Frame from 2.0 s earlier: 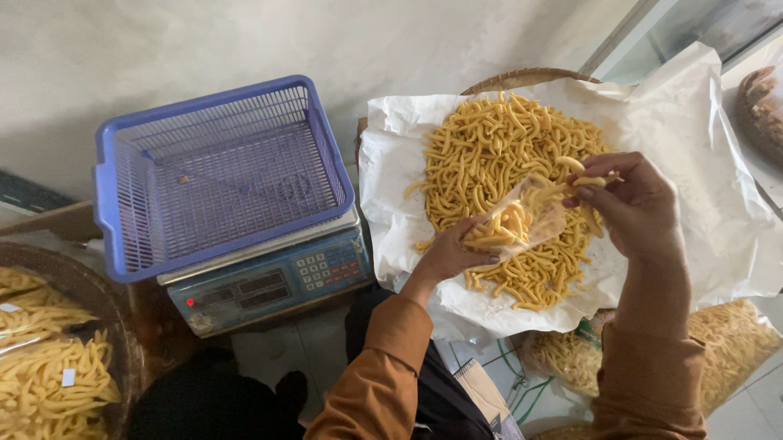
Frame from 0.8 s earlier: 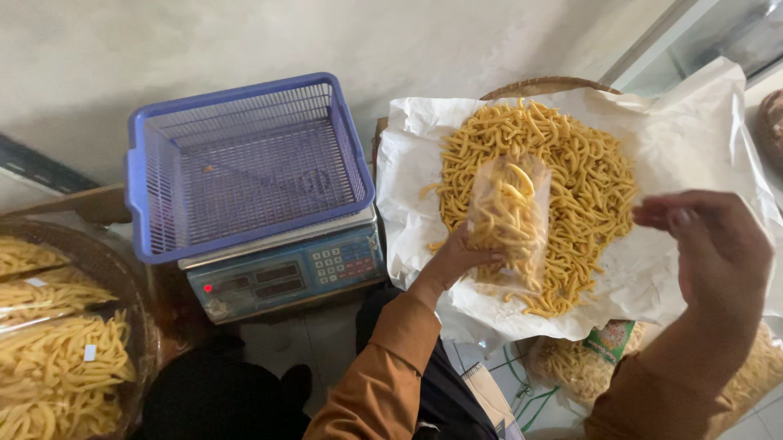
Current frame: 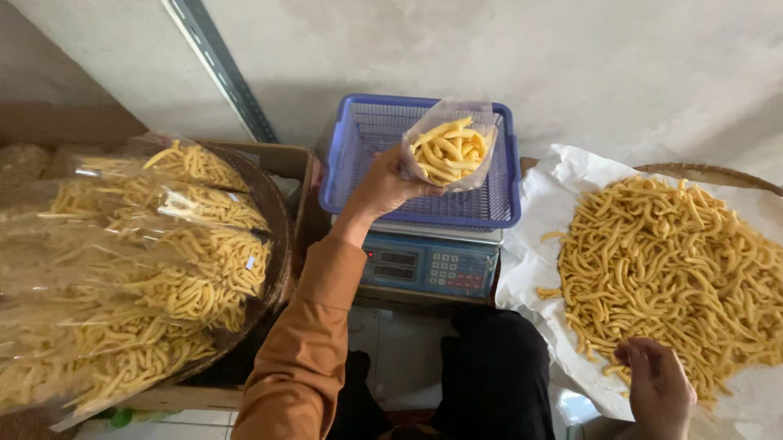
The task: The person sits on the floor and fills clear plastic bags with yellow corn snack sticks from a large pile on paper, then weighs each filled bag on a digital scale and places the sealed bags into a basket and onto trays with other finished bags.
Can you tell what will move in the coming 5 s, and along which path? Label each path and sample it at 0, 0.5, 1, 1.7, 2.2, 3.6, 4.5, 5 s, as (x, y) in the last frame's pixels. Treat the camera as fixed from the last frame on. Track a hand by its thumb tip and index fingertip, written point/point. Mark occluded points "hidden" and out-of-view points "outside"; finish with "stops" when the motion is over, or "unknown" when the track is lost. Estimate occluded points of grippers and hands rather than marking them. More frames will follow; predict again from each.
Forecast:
clear plastic bag of snack sticks: (450, 149) (433, 182) (421, 199) (407, 197) (432, 192) stops
few yellow snack sticks: hidden hidden hidden hidden hidden (659, 342) (463, 202) (461, 220)
left hand: (445, 193)/(443, 148) (423, 212)/(426, 168) (412, 232)/(413, 153) (411, 239)/(406, 159) (416, 248)/(403, 166) (318, 219)/(312, 210) (335, 220)/(335, 214) (336, 220)/(336, 215)
right hand: (636, 350)/(633, 344) (617, 351)/(619, 347) (615, 356)/(620, 355) (619, 349)/(634, 349) (619, 349)/(639, 342) (652, 339)/(659, 332) (469, 208)/(469, 195) (464, 210)/(465, 196)

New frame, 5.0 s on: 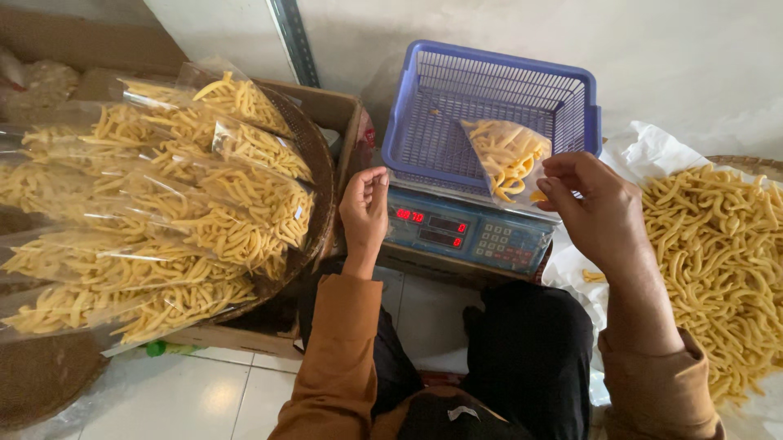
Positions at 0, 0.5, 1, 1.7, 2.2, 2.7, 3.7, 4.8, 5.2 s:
clear plastic bag of snack sticks: (505, 156) (505, 156) (505, 156) (507, 143) (459, 82) (259, 90) (290, 136) (283, 131) (283, 131)
few yellow snack sticks: (536, 191) (528, 166) hidden hidden hidden hidden hidden hidden hidden
left hand: (385, 177)/(384, 172) (382, 177)/(383, 172) (396, 183)/(391, 167) (489, 151)/(488, 147) (443, 32)/(438, 27) (218, 34)/(204, 43) (260, 93)/(255, 90) (358, 173)/(343, 161) (465, 295)/(462, 285)
right hand: (542, 181)/(544, 165) (539, 168)/(542, 146) (600, 232)/(605, 227) (532, 258)/(531, 251) (524, 256)/(525, 250) (527, 257)/(527, 252) (524, 258)/(526, 252) (525, 259)/(526, 252) (677, 312)/(678, 310)

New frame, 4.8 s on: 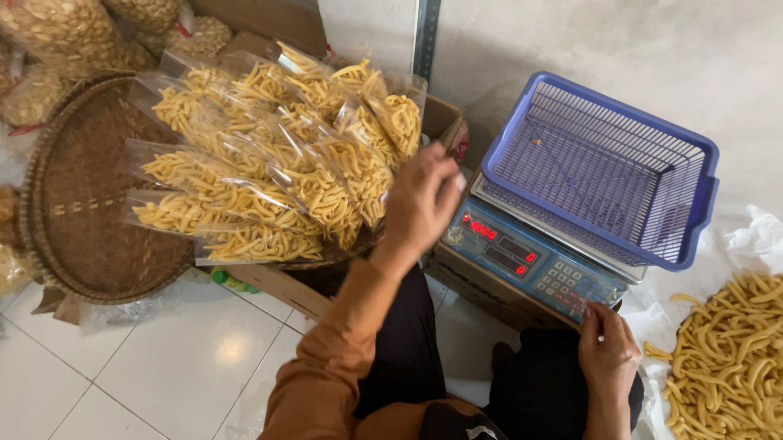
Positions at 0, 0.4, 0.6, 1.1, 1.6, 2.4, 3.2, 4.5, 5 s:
clear plastic bag with small label: hidden hidden hidden hidden hidden hidden hidden outside (761, 358)
left hand: (461, 176)/(451, 162) (518, 325)/(518, 315) (508, 327)/(507, 319) (587, 432)/(579, 421) outside outside/(641, 433) outside (695, 343)/(692, 342) (725, 370)/(716, 363)
right hand: (591, 311)/(593, 304) (751, 424)/(752, 422) outside outside outside outside outside outside outside

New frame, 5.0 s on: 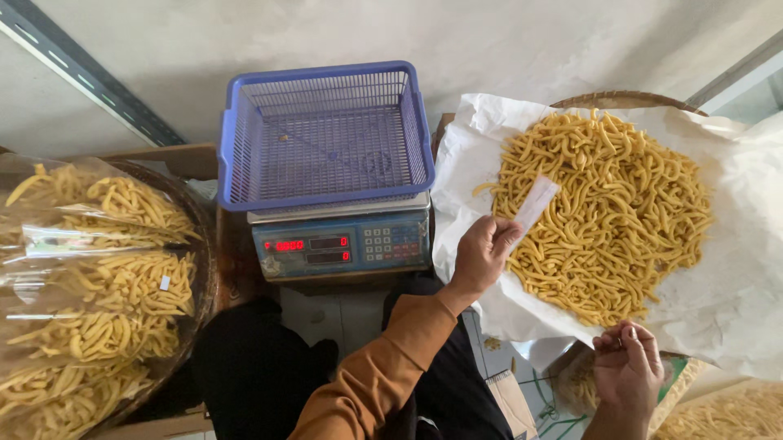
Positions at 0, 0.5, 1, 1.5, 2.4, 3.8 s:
clear plastic bag with small label: (532, 208) (566, 266) (565, 257) (555, 273) (560, 279) (561, 277)
left hand: (519, 233)/(513, 231) (557, 297)/(557, 292) (547, 285)/(550, 280) (543, 283)/(550, 283) (548, 286)/(548, 289) (553, 313)/(563, 285)
right hand: (631, 330)/(630, 331) (629, 229)/(637, 221) (603, 212)/(614, 202) (608, 220)/(616, 210) (615, 222)/(618, 210) (611, 230)/(614, 220)

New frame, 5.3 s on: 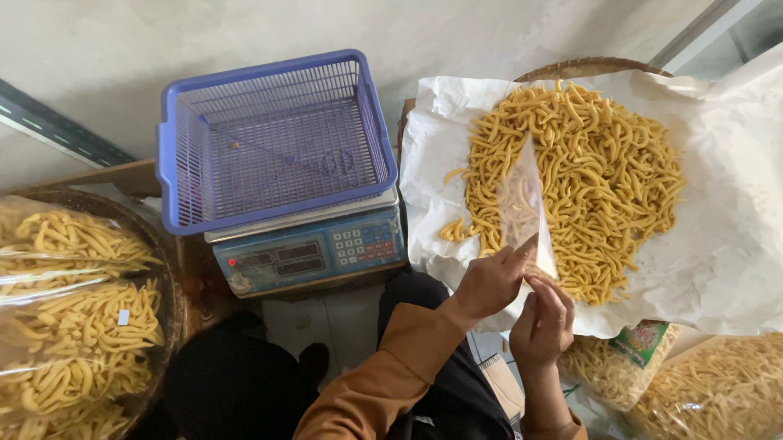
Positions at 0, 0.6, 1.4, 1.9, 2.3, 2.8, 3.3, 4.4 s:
clear plastic bag with small label: (524, 208) (564, 222) (498, 182) (491, 180) (514, 183) (542, 207) (547, 200) (568, 195)
handful of yellow snack sticks: hidden hidden hidden hidden hidden (581, 213) (655, 175) (599, 188)
left hand: (523, 269)/(538, 232) (538, 289)/(566, 265) (481, 220)/(475, 185) (482, 200)/(477, 166) (515, 209)/(516, 195) (537, 216)/(546, 184) (566, 196)/(567, 186) (568, 170)/(578, 144)
right hand: (533, 290)/(534, 281) (560, 284)/(587, 253) (537, 278)/(545, 263) (483, 231)/(480, 203) (555, 217)/(585, 183) (561, 208)/(585, 193) (689, 159)/(724, 149) (604, 191)/(611, 170)

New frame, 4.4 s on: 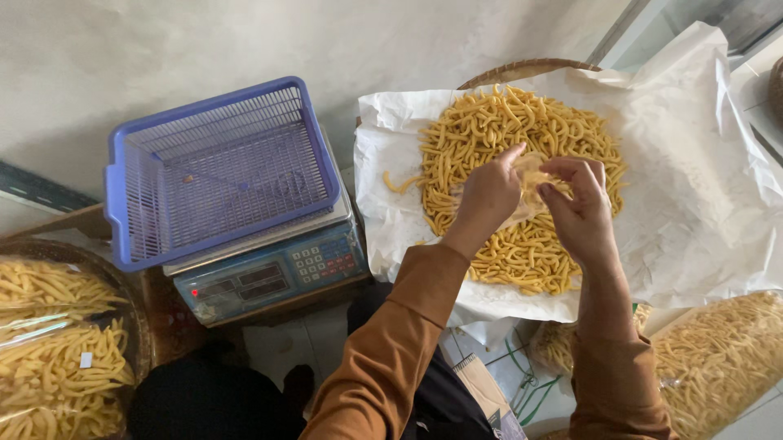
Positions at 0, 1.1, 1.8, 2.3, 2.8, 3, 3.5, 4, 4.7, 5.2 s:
clear plastic bag with small label: (516, 193) (497, 193) (493, 209) (510, 209) (509, 210) (505, 208) (488, 194) (493, 202) (504, 207) (500, 210)
handful of yellow snack sticks: hidden hidden (529, 202) (590, 143) (534, 180) hidden hidden hidden hidden hidden
handful of yellow snack sticks: hidden hidden hidden hidden hidden hidden hidden (524, 207) (571, 149) (517, 181)
left hand: (512, 169)/(519, 143) (481, 176)/(488, 160) (484, 199)/(490, 163) (511, 194)/(515, 159) (511, 193)/(513, 162) (506, 189)/(508, 159) (482, 175)/(475, 140) (487, 191)/(483, 154) (501, 194)/(504, 151) (504, 191)/(501, 152)
right hand: (543, 186)/(546, 166) (497, 214)/(538, 185) (505, 218)/(523, 188) (584, 145)/(612, 134) (554, 175)/(561, 155) (575, 171)/(575, 153) (481, 216)/(516, 180) (483, 217)/(494, 189) (555, 155)/(594, 121) (539, 180)/(538, 153)

